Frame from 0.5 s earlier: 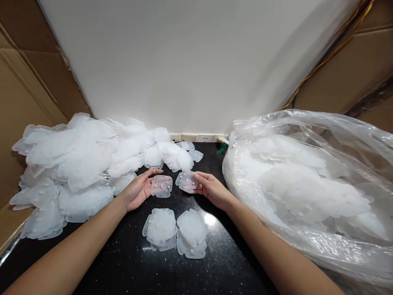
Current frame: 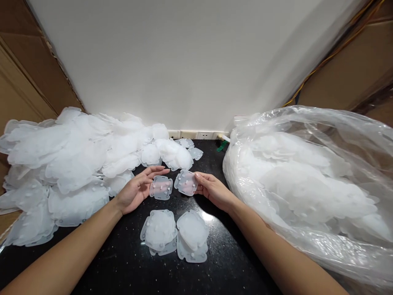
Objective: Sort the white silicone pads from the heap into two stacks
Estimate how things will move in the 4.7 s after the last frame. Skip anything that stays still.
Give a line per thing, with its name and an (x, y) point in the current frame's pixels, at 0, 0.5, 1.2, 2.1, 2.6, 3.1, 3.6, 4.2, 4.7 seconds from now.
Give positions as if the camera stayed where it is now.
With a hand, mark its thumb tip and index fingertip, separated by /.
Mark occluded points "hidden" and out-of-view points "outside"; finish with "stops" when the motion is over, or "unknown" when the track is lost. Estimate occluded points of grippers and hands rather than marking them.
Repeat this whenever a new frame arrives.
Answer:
translucent white silicone pad: (161, 188) (161, 192) (160, 183) (162, 187) (162, 187) (161, 187) (214, 122) hidden hidden
translucent white silicone pad: (186, 183) (186, 181) (190, 183) (190, 183) (190, 183) (193, 220) stops
left hand: (154, 180)/(164, 168) (159, 198)/(168, 172) (162, 179)/(160, 178) (152, 166)/(165, 172) (151, 167)/(164, 172) (151, 166)/(165, 173) (152, 168)/(163, 176) (161, 186)/(164, 187) (158, 253)/(173, 237)
right hand: (194, 173)/(185, 179) (188, 193)/(182, 176) (198, 166)/(188, 174) (198, 167)/(188, 175) (198, 166)/(188, 175) (186, 180)/(183, 184) (216, 121)/(222, 117) (173, 169)/(170, 152) (173, 167)/(169, 153)

